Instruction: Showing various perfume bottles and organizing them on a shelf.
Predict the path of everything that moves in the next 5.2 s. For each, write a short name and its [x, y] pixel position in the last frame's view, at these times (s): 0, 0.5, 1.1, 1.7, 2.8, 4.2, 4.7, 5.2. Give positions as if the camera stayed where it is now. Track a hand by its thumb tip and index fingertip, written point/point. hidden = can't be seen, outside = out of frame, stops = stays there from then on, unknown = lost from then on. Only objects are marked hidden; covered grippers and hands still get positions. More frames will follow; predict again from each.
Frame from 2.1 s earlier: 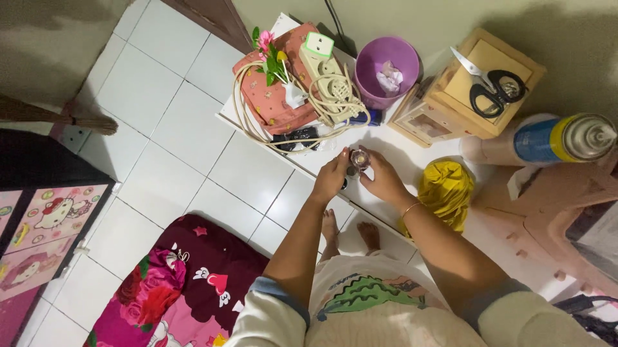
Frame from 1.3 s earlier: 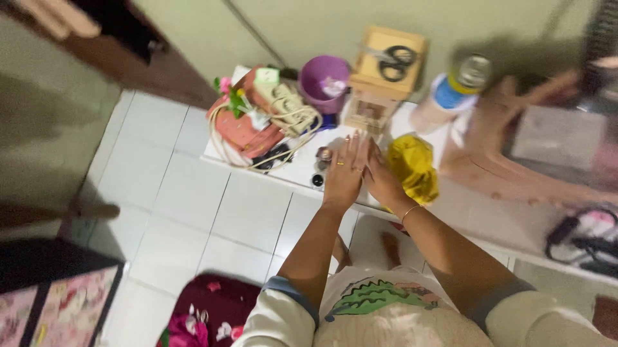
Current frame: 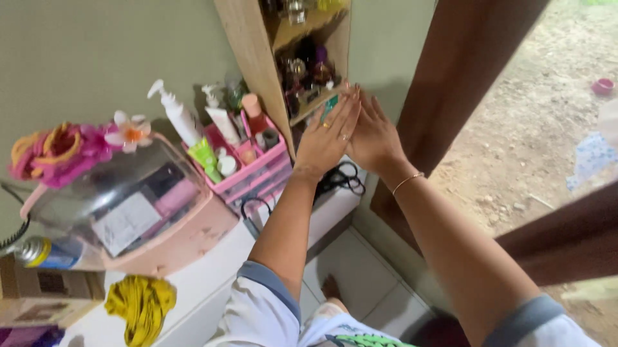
clear square perfume bottle with black cap: hidden hidden hidden hidden hidden [363, 81] [350, 106] [307, 158]
left hand: [345, 129]/[357, 101] [328, 8]/outside [318, 33]/[296, 29] [322, 17]/[312, 23] [321, 30]/[311, 27] [357, 74]/[319, 55] [336, 113]/[303, 95] [273, 177]/[262, 147]
right hand: [341, 132]/[343, 92] outside outside outside unknown

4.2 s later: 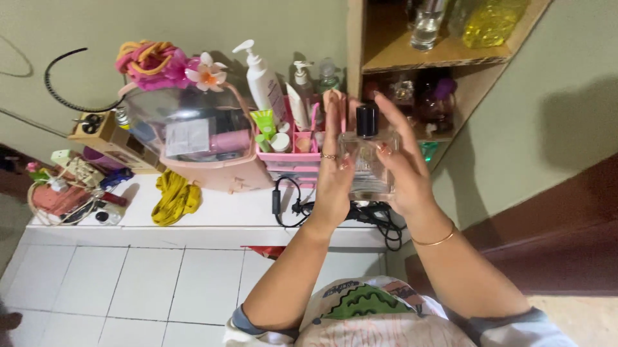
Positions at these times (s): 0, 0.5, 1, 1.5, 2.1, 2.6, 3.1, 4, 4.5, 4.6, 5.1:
clear square perfume bottle with black cap: [367, 162] [327, 185] [244, 214] [108, 254] [41, 211] [35, 159] [94, 154] [136, 178] [140, 181] [138, 180] [124, 176]
left hand: [344, 160]/[333, 102] [315, 178]/[295, 137] [188, 220]/[222, 171] [35, 281]/[88, 236] [18, 212]/[10, 198] [20, 162]/[13, 149] [86, 158]/[88, 147] [118, 171]/[142, 182] [122, 175]/[145, 185] [118, 177]/[136, 182] [120, 183]/[108, 162]
right hand: [386, 151]/[380, 99] [379, 193]/[365, 115] [265, 206]/[263, 149] [124, 227]/[117, 202] [35, 210]/[36, 191] [31, 168]/[31, 148] [93, 161]/[94, 148] [139, 185]/[138, 172] [145, 184]/[143, 172] [146, 183]/[146, 171] [118, 177]/[117, 160]

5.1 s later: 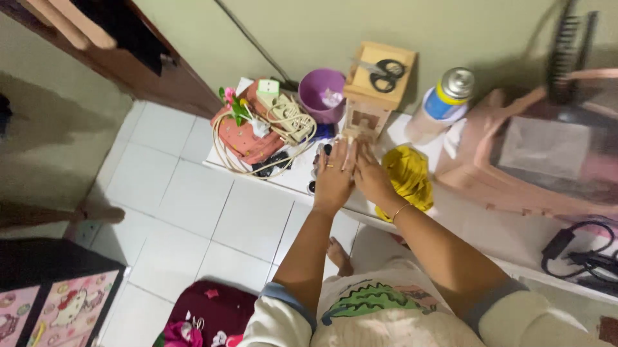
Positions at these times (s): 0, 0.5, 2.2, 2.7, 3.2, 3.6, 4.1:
left hand: [351, 174]/[351, 143] [492, 221]/[521, 199] outside outside outside outside outside
right hand: [352, 165]/[356, 139] [506, 225]/[525, 190] unknown

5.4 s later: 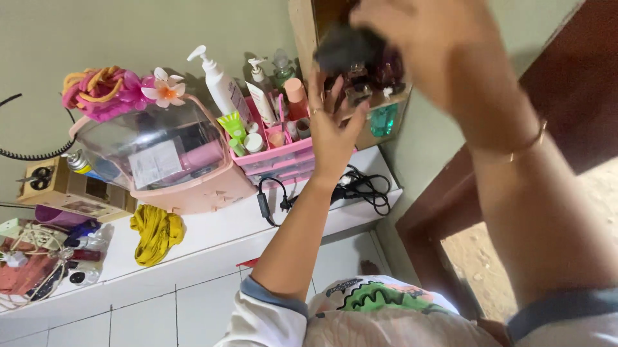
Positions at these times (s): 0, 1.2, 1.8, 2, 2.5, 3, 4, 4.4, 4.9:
black Bleu de Chanel perfume bottle: [348, 50] [329, 241] [347, 258] [360, 261] [285, 290] [119, 346] [56, 269] [97, 227] [110, 223]
left hand: [363, 108]/[317, 73] [307, 243]/[319, 223] [307, 266]/[322, 235] [309, 277]/[328, 241] [234, 321]/[253, 266] outside/[132, 320] [70, 277]/[58, 269] [123, 239]/[117, 238] [135, 234]/[140, 224]
right hand: [396, 48]/[367, 36] [358, 200]/[325, 186] [376, 238]/[360, 208] [393, 238]/[369, 211] [322, 269]/[295, 234] [153, 307]/[137, 275] [77, 269]/[77, 253] [115, 232]/[123, 222] [124, 229]/[130, 217]

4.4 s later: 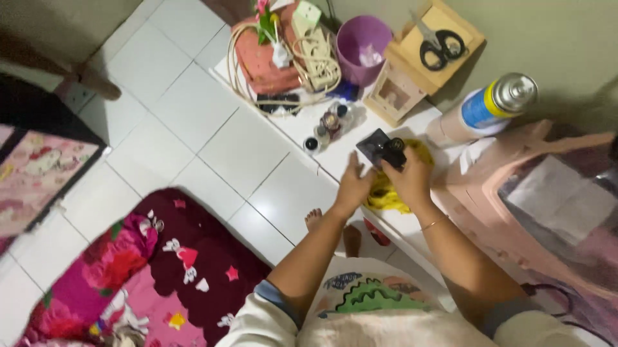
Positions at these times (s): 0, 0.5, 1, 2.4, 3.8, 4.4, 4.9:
black Bleu de Chanel perfume bottle: [380, 150] [366, 129] [355, 114] [358, 129] stops
left hand: [372, 170]/[356, 150] [372, 160]/[375, 146] [368, 156]/[372, 147] [515, 302]/[552, 291] unknown
right hand: [379, 162]/[392, 156] [363, 140]/[376, 130] [357, 136]/[369, 111] [521, 310]/[550, 287] unknown

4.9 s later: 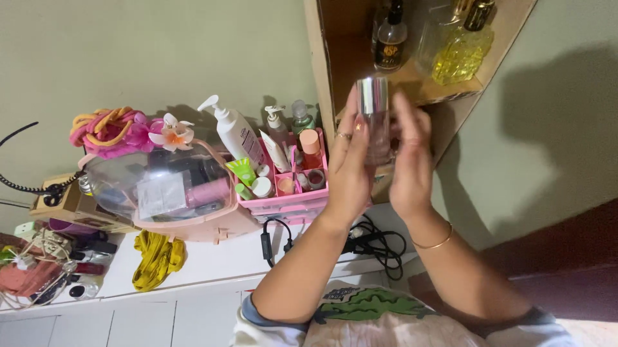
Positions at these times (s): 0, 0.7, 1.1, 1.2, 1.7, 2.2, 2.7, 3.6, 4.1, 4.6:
slim clear perfume bottle with silver cap: [374, 120] [358, 154] [370, 160] [367, 163] [349, 163] [240, 207] [60, 309] [67, 277] [88, 273] [87, 273]
left hand: [362, 124]/[361, 87] [310, 170]/[340, 121] [321, 183]/[348, 126] [320, 182]/[347, 123] [334, 169]/[345, 132] [199, 215]/[203, 178] [65, 296]/[89, 265] [120, 293]/[116, 285] [144, 283]/[138, 280] [143, 279]/[138, 276]
right hand: [400, 143]/[398, 98] [422, 147]/[375, 101] [422, 148]/[375, 106] [424, 155]/[378, 107] [397, 160]/[366, 117] [264, 194]/[257, 180] [80, 310]/[70, 279] [91, 280]/[83, 268] [109, 276]/[105, 266] [110, 277]/[106, 265]

